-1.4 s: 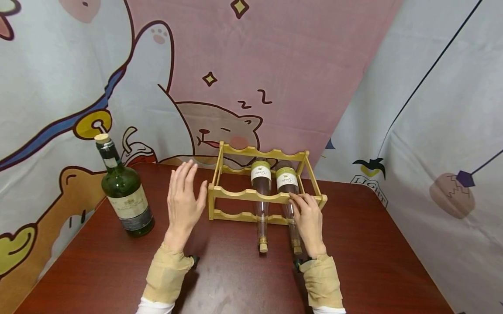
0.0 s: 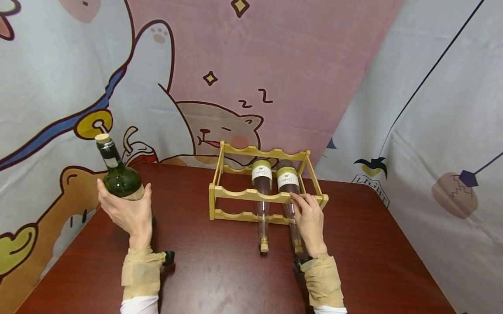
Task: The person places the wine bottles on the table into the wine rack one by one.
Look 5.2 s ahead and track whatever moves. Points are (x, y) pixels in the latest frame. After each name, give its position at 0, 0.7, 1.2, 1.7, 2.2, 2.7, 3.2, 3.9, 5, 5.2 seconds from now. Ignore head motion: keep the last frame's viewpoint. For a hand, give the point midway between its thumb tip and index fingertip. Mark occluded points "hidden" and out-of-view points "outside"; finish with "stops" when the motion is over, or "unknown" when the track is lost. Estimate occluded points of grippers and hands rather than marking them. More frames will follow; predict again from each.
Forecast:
dark green wine bottle: (127, 192) (127, 191) (125, 189) (131, 183) (153, 180) (174, 181) (190, 185) (212, 193) (235, 205) (238, 206)
left hand: (125, 181) (125, 182) (123, 180) (131, 174) (155, 171) (178, 173) (201, 178) (230, 187) (258, 202) (262, 205)
right hand: (295, 197) (295, 197) (295, 198) (296, 197) (295, 198) (293, 197) (284, 197) (283, 196) (279, 205) (279, 208)

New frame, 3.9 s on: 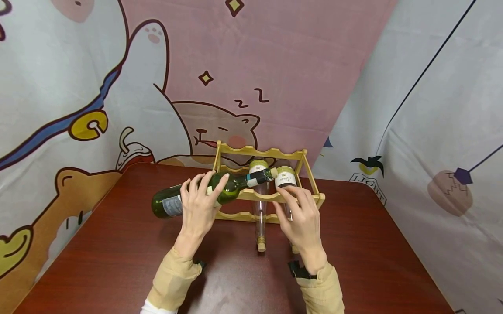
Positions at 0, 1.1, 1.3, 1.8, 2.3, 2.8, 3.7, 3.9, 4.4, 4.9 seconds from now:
dark green wine bottle: (208, 193) (231, 205) (234, 206) (236, 208) (239, 209) (243, 212) (246, 213) (251, 215) (259, 226) (263, 235)
left hand: (226, 187) (254, 202) (258, 204) (262, 206) (267, 210) (271, 214) (274, 218) (275, 228) (259, 212) (234, 195)
right hand: (279, 195) (275, 204) (276, 208) (278, 213) (281, 219) (286, 227) (289, 227) (291, 229) (300, 245) (308, 256)

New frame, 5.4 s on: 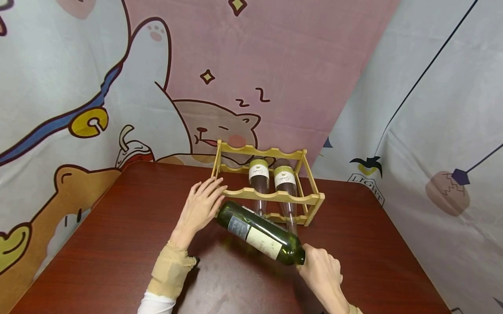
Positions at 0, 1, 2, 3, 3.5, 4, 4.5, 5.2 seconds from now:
dark green wine bottle: (263, 237) (259, 235) (250, 234) (242, 228) (239, 226) (237, 223) (234, 219) (231, 215)
right hand: (305, 264) (291, 268) (273, 271) (257, 260) (252, 258) (248, 256) (241, 254) (236, 248)

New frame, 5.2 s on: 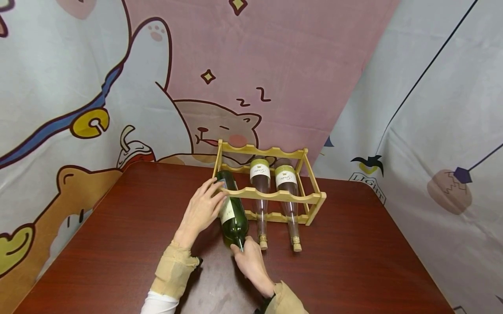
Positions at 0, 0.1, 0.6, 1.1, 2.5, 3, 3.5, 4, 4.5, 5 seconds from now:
dark green wine bottle: (233, 215) (232, 213) (230, 208) (230, 203) (232, 192) (234, 191) stops
right hand: (238, 247) (237, 246) (234, 239) (232, 235) (228, 220) (228, 218) (229, 215) (229, 214) (230, 215) (234, 210)

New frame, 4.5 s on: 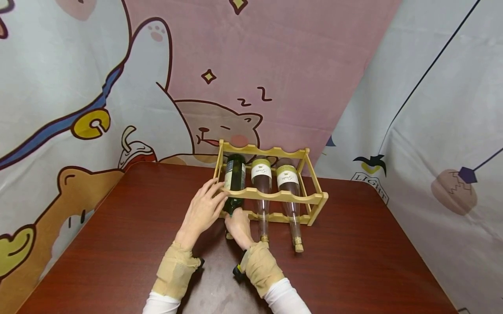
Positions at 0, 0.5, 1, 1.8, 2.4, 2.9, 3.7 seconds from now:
right hand: (231, 215) (236, 211) (230, 222) (228, 224) (228, 226) (230, 226) (235, 226)

